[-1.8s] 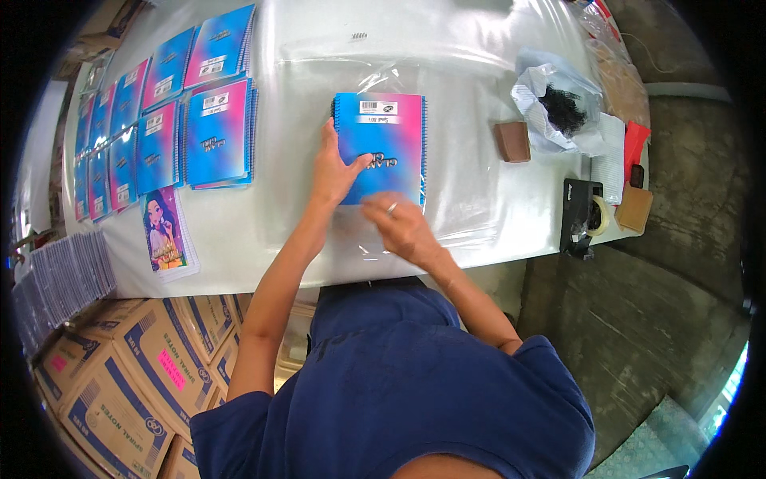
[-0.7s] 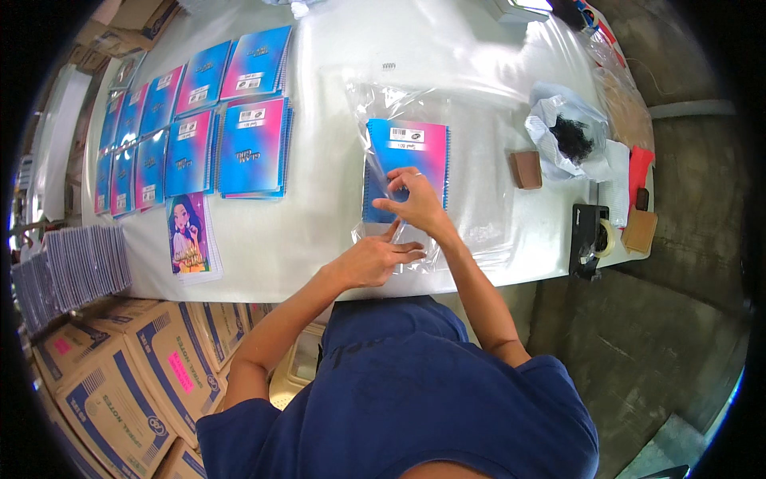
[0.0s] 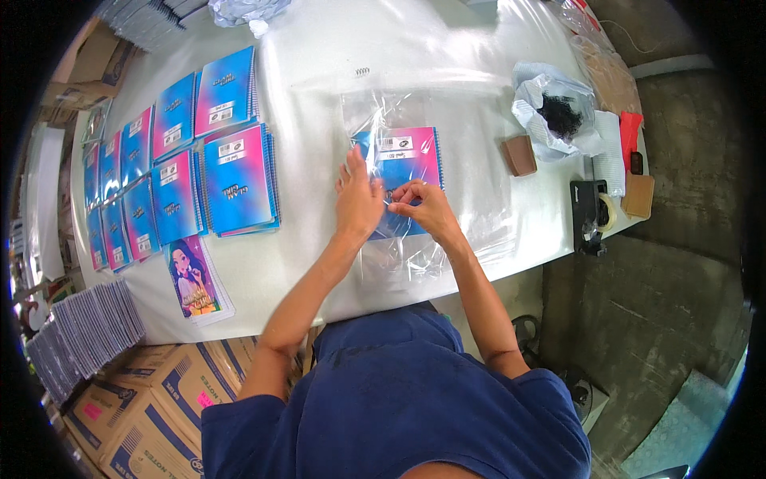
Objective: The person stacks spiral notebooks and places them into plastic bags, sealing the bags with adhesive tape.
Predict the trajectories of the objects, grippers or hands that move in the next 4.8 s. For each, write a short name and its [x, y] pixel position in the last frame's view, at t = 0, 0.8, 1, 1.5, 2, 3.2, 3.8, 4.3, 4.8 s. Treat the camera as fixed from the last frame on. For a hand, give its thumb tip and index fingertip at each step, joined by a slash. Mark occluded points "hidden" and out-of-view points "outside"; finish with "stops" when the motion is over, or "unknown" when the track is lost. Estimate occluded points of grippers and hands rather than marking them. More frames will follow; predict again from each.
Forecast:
left hand: [372, 177]/[345, 144] [383, 163]/[402, 156] [384, 165]/[405, 158] [393, 160]/[425, 139] [375, 148]/[429, 107] [380, 156]/[430, 108] [401, 163]/[441, 136] [358, 105]/[375, 89] [363, 174]/[349, 150]
right hand: [393, 208]/[402, 209] [426, 197]/[411, 186] [423, 199]/[395, 189] [425, 202]/[394, 192] [593, 248]/[595, 245] [396, 181]/[414, 177] [409, 183]/[419, 181] [408, 189]/[429, 168] [422, 183]/[439, 147]

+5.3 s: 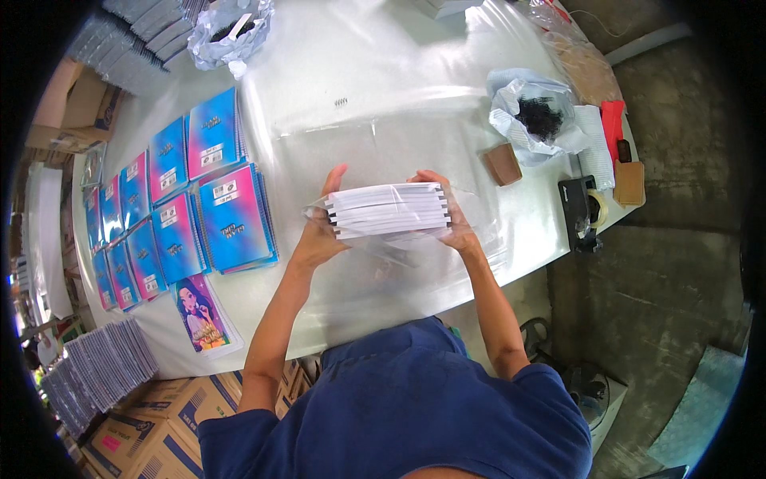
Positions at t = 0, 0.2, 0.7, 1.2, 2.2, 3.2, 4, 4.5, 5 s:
stack of blue and pink spiral notebooks: [388, 211] [389, 214] [385, 211] [385, 206] [386, 210] [372, 208] [391, 203] [398, 203] [373, 202]
clear plastic wrapping sheet: [388, 216] [389, 218] [386, 214] [385, 209] [389, 217] [379, 212] [391, 203] [398, 203] [374, 210]
left hand: [369, 245]/[339, 170] [344, 255]/[307, 189] [359, 239]/[368, 210] [364, 221]/[372, 195] [351, 242]/[383, 201] [320, 230]/[351, 201] [371, 201]/[375, 168] [227, 210]/[209, 193] [343, 284]/[295, 207]
right hand: [410, 237]/[421, 177] [438, 242]/[459, 189] [417, 242]/[418, 221] [411, 217]/[419, 208] [424, 207]/[397, 200] [588, 256]/[592, 256] [376, 228]/[384, 243] [354, 227]/[345, 216] [416, 228]/[398, 167]

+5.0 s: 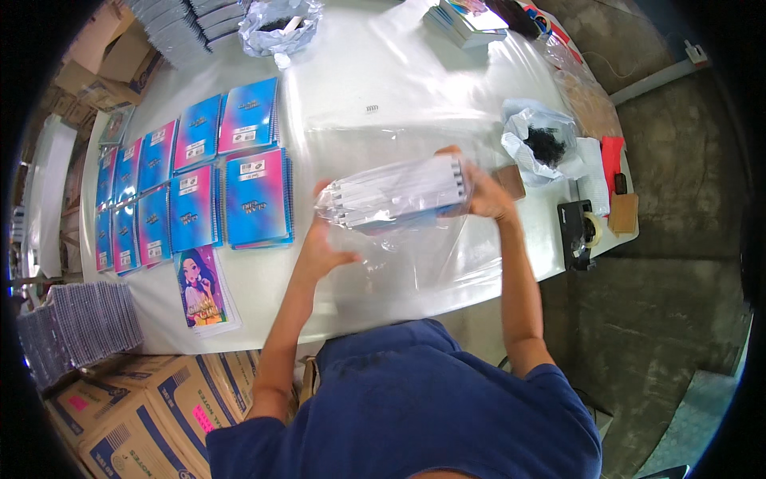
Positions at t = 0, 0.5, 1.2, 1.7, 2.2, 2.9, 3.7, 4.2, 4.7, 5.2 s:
stack of blue and pink spiral notebooks: [395, 194] [403, 213] [369, 215] [374, 214] [403, 212] [413, 207] [404, 197] [399, 192] [399, 196] [413, 203]
clear plastic wrapping sheet: [395, 201] [403, 215] [367, 217] [374, 214] [413, 211] [413, 205] [404, 187] [399, 183] [402, 202] [411, 206]
left hand: [359, 264]/[321, 190] [273, 201]/[276, 148] [359, 241]/[336, 203] [360, 239]/[347, 204] [368, 234]/[373, 199] [362, 236]/[359, 193] [373, 206]/[379, 176] [374, 197]/[382, 188] [358, 227]/[399, 195] [365, 229]/[404, 212]
right hand: [433, 217]/[424, 162] [466, 201]/[474, 185] [370, 204]/[368, 155] [401, 243]/[372, 191] [462, 192]/[462, 174] [434, 239]/[441, 200] [412, 200]/[427, 191] [414, 197]/[412, 182] [421, 204]/[408, 190] [394, 235]/[390, 242]

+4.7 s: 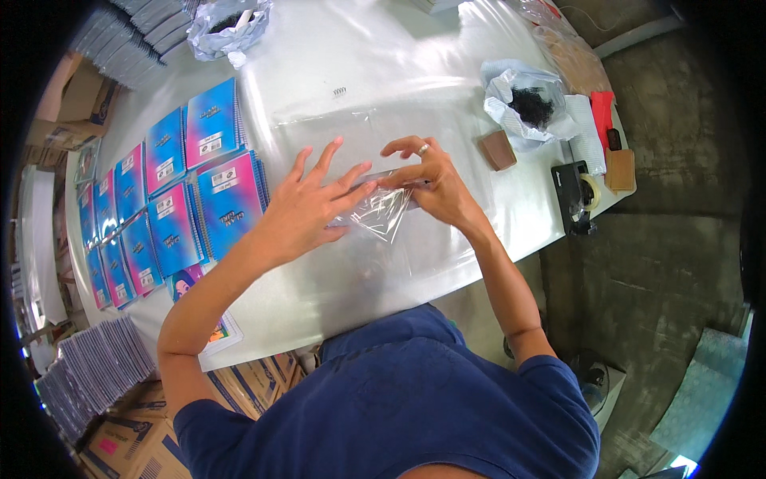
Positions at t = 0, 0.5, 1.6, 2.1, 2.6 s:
left hand: [339, 226]/[378, 187] [347, 228]/[386, 206] [342, 214]/[342, 144] [353, 212]/[340, 141] [377, 227]/[365, 159]
right hand: [403, 192]/[387, 180] [380, 228]/[377, 236] [593, 222]/[586, 220] [507, 232]/[507, 239] [379, 214]/[384, 222]

